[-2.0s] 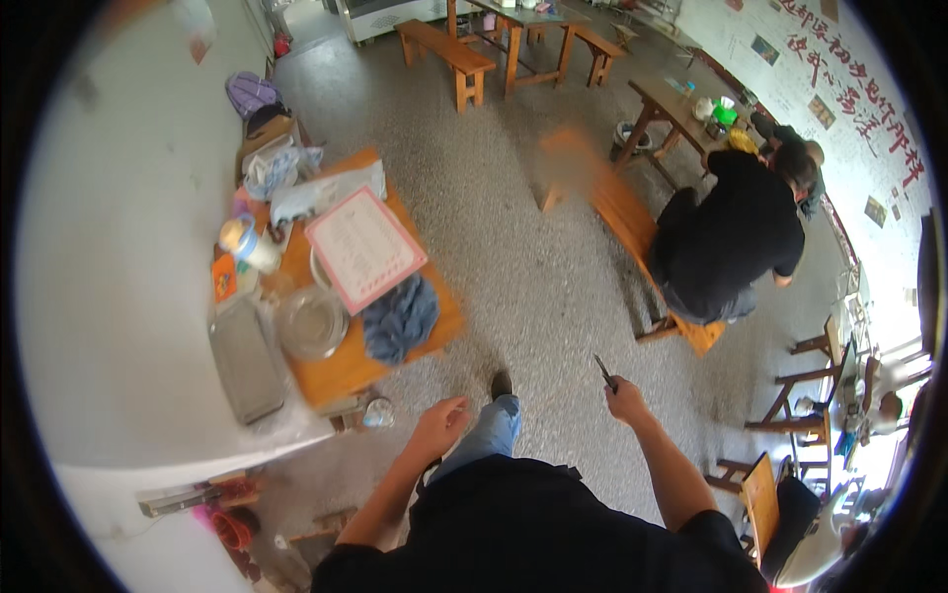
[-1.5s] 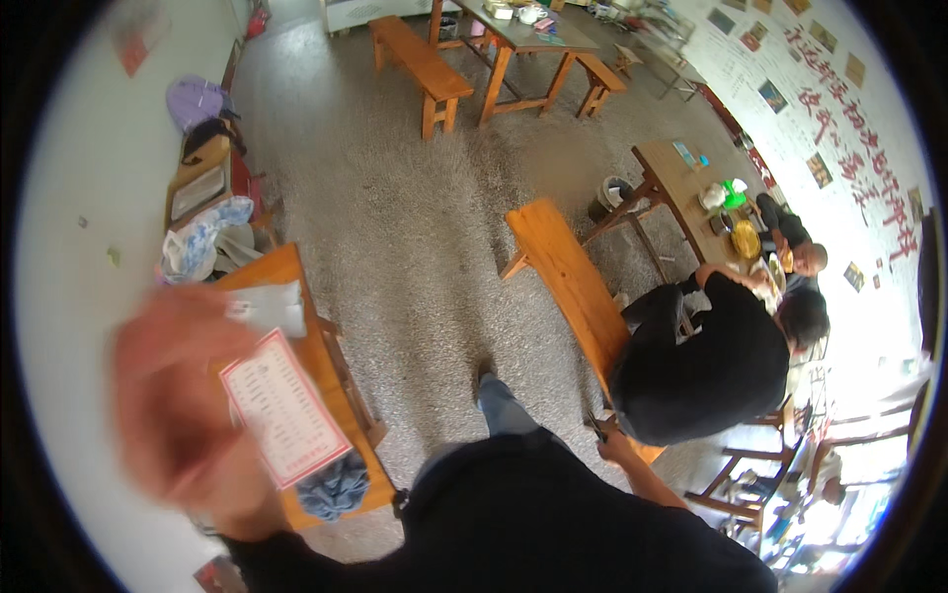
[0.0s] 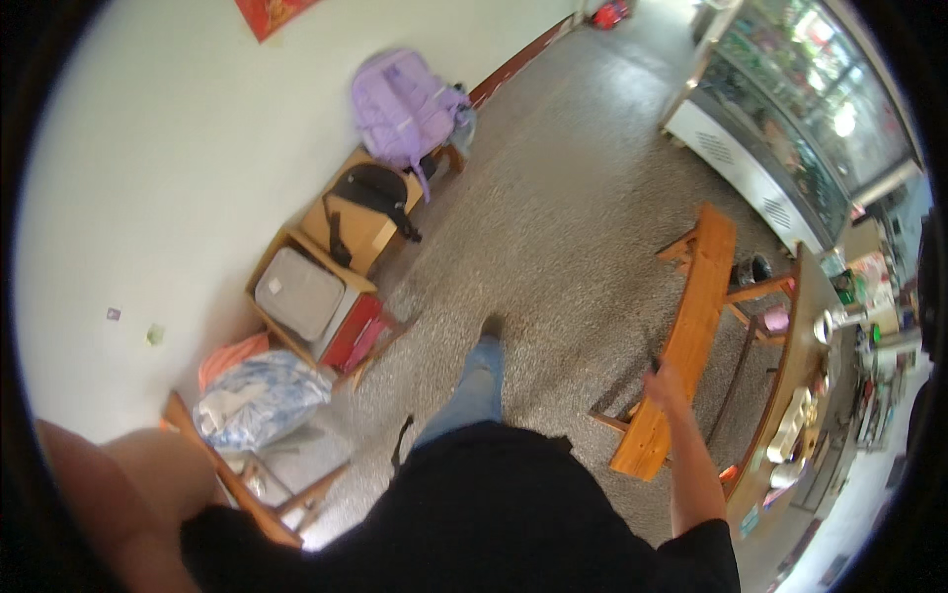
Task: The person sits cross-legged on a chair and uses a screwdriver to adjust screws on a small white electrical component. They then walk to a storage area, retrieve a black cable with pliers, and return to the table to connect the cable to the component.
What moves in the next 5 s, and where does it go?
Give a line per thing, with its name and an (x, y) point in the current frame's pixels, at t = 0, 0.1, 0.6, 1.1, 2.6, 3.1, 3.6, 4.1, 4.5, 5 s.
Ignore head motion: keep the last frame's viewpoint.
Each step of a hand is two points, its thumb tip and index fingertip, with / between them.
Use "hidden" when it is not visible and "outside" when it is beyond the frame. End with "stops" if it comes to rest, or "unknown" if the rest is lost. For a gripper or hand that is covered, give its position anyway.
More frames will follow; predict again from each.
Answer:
green-handled wire stripping pliers: (653, 360) (666, 322) (681, 186) (678, 105) (687, 44) (698, 20) (699, 13) (700, 8) (695, 15) outside
left hand: (384, 529)/(374, 442) (419, 261)/(437, 79) (525, 101)/(523, 93) (456, 159)/(452, 160) outside outside/(606, 2) outside outside outside outside
right hand: (649, 373)/(655, 366) (659, 339)/(662, 334) (641, 357)/(644, 366) (673, 106)/(676, 113) (682, 42)/(682, 44) (695, 17)/(694, 20) (689, 38)/(688, 37) (699, 8)/(698, 9) (694, 14)/(693, 15) outside

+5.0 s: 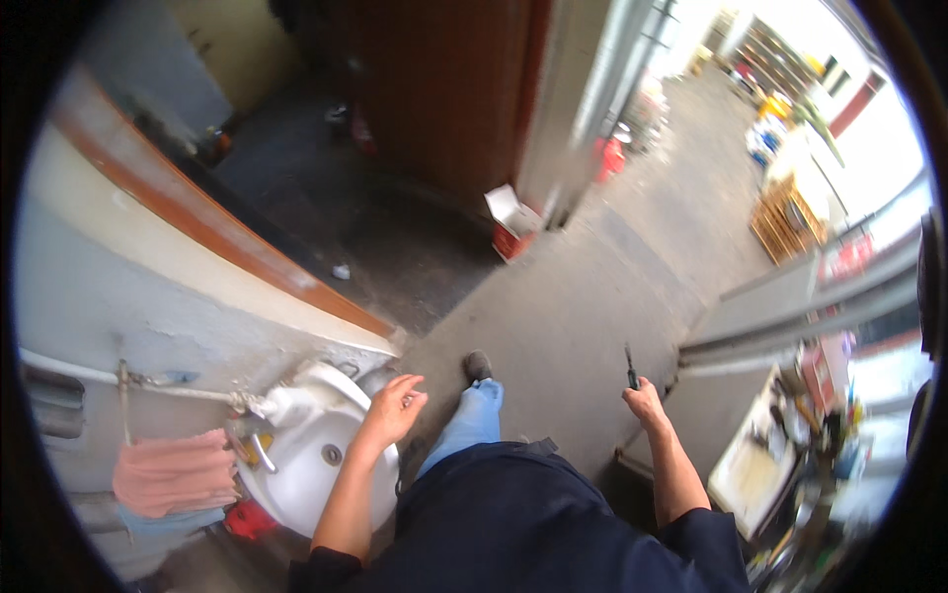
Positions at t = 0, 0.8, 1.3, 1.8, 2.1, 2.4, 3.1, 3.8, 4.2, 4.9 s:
green-handled wire stripping pliers: (633, 375) (502, 180) (392, 119) (316, 98) (283, 91) (251, 113) (165, 156) (109, 245) (91, 291) (89, 321)
left hand: (425, 396)/(422, 377) (370, 138)/(369, 137) (275, 118)/(270, 119) (239, 150)/(239, 160) (256, 231)/(257, 237) (217, 218)/(218, 224) (182, 225)/(186, 230) (106, 294)/(109, 296) (119, 323)/(122, 323) (80, 387)/(83, 389)
right hand: (626, 395)/(630, 389) (504, 189)/(508, 189) (390, 122)/(396, 122) (365, 122)/(371, 122) (286, 95)/(290, 94) (255, 111)/(257, 110) (168, 157)/(168, 155) (125, 229)/(127, 224) (92, 287)/(94, 284) (89, 328)/(91, 326)

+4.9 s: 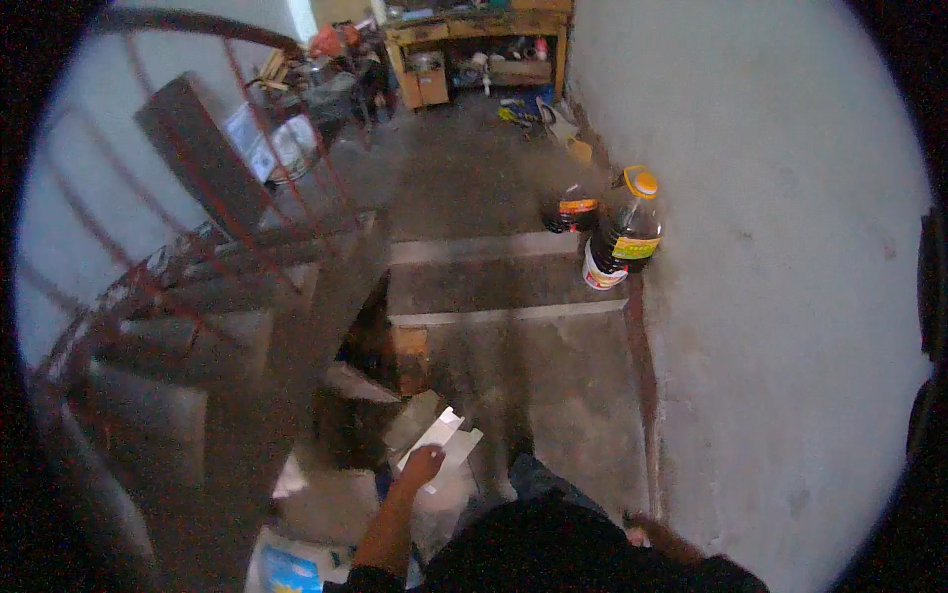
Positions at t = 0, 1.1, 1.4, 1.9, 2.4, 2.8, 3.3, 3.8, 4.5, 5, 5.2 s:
green-handled wire stripping pliers: (628, 520) hidden hidden hidden (539, 52) (533, 37) (539, 43) (534, 34) (543, 39) (533, 32) (532, 33)
wooden drawer: (419, 33) (419, 33) (419, 33) (419, 33) (432, 32) (430, 28) (429, 11) stops
bundle of yellow wire: hidden hidden hidden hidden hidden outside outside (443, 1) outside (418, 1) (421, 5)
flat white spool: hidden hidden hidden hidden outside outside outside outside (422, 14) (420, 26) (420, 26)
left hand: (452, 450)/(447, 449) (454, 83)/(453, 81) (456, 53)/(455, 50) (449, 31)/(448, 27) (453, 36)/(451, 39) (449, 46)/(448, 48) (453, 33)/(449, 34) (441, 39)/(440, 38) (420, 21)/(419, 24) (410, 24)/(412, 28) (417, 29)/(420, 33)
right hand: (619, 505)/(622, 508) (552, 113)/(557, 125) (555, 107)/(559, 109) (551, 61)/(553, 61) (537, 48)/(530, 56) (526, 34)/(534, 43) (533, 40)/(540, 48) (529, 30)/(535, 36) (538, 36)/(545, 41) (527, 30)/(532, 37) (524, 31)/(529, 41)

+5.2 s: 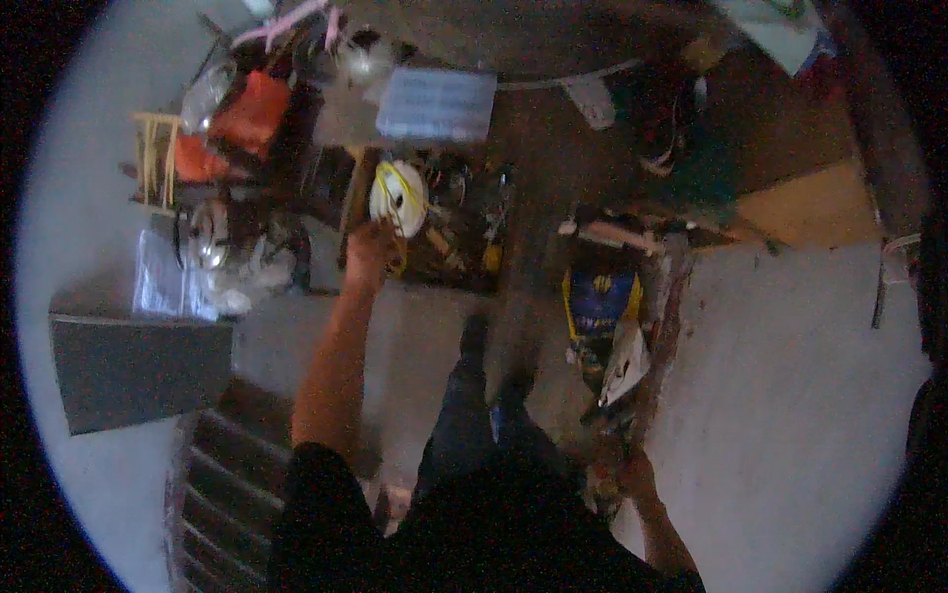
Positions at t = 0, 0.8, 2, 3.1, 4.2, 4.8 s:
green-handled wire stripping pliers: (628, 449) (588, 337) (573, 311) (569, 313) (545, 63) outside
bundle of yellow wire: (391, 200) (464, 223) (422, 213) stops
black cable coil with red ties: hidden (389, 32) (378, 98) (331, 79) outside outside
left hand: (389, 223)/(398, 228) (445, 245)/(444, 232) outside/(363, 9) outside unknown
right hand: (616, 450)/(615, 442) (586, 349)/(589, 338) (574, 322)/(570, 309) (559, 324)/(565, 316) (491, 84)/(504, 30) outside

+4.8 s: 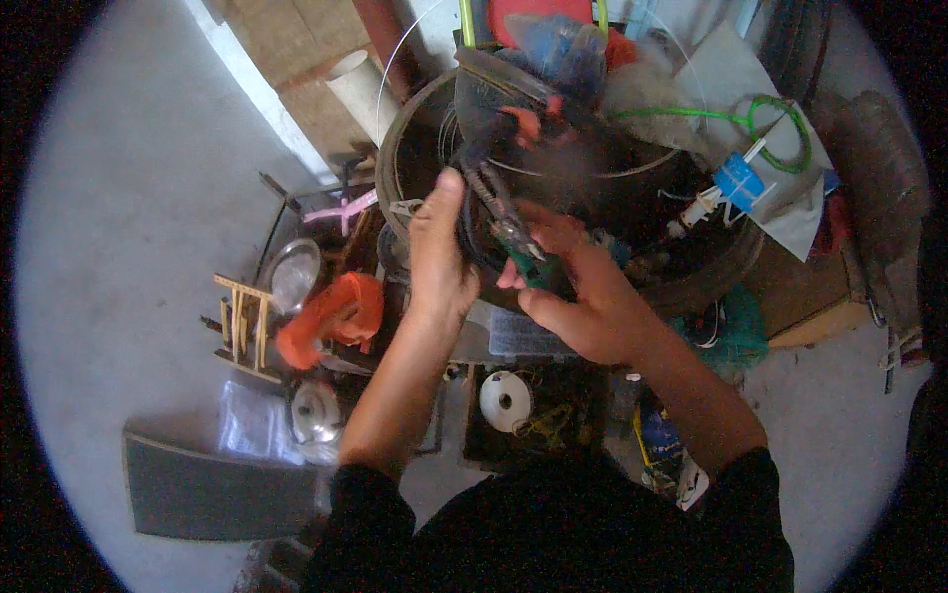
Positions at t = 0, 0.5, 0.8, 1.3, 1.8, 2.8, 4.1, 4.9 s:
green-handled wire stripping pliers: (517, 242) (563, 225) (642, 197) (636, 189) (651, 255) (623, 197) (716, 200) (651, 312)
black cable coil with red ties: (511, 185) (512, 201) (520, 205) (533, 225) (515, 224) (539, 202) (515, 217) (475, 257)
left hand: (427, 174)/(467, 180) (458, 186)/(480, 196) (466, 196)/(460, 182) (569, 287)/(569, 275) (561, 300)/(561, 289) (543, 270)/(535, 280) (505, 309)/(508, 281) (544, 259)/(564, 228)
right hand: (529, 296)/(507, 243) (567, 274)/(557, 241) (623, 245)/(589, 212) (623, 247)/(581, 215) (620, 310)/(609, 249) (595, 215)/(598, 201) (696, 235)/(690, 232) (616, 319)/(616, 337)

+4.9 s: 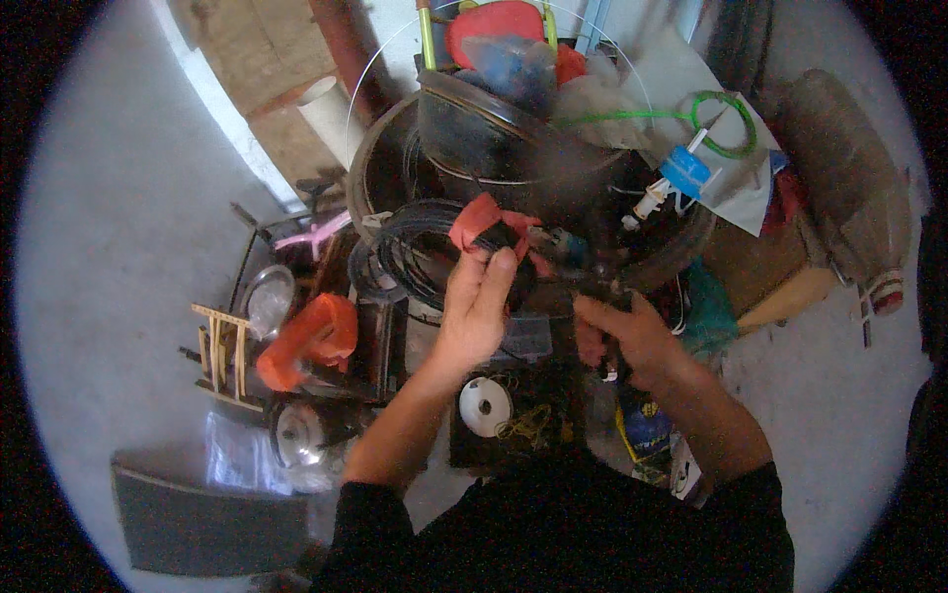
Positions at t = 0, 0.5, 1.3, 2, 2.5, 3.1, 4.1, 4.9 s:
green-handled wire stripping pliers: (607, 289) (585, 302) (603, 184) (687, 85) outside (748, 64) (613, 228) (640, 191)
black cable coil with red ties: (441, 252) (448, 275) (473, 302) (445, 334) (503, 312) (424, 260) (538, 214) (587, 203)
left hand: (503, 247)/(519, 220) (530, 306)/(535, 274) (495, 378)/(493, 367) (404, 369)/(416, 349) (475, 288)/(459, 238) (376, 191)/(399, 197) (564, 190)/(560, 205) (598, 185)/(596, 183)
right hand: (575, 299)/(578, 316) (553, 314)/(548, 305) (571, 218)/(563, 212) (678, 127)/(671, 115) (661, 8)/(669, 1) (728, 96)/(725, 91) (612, 269)/(611, 264) (663, 219)/(672, 209)

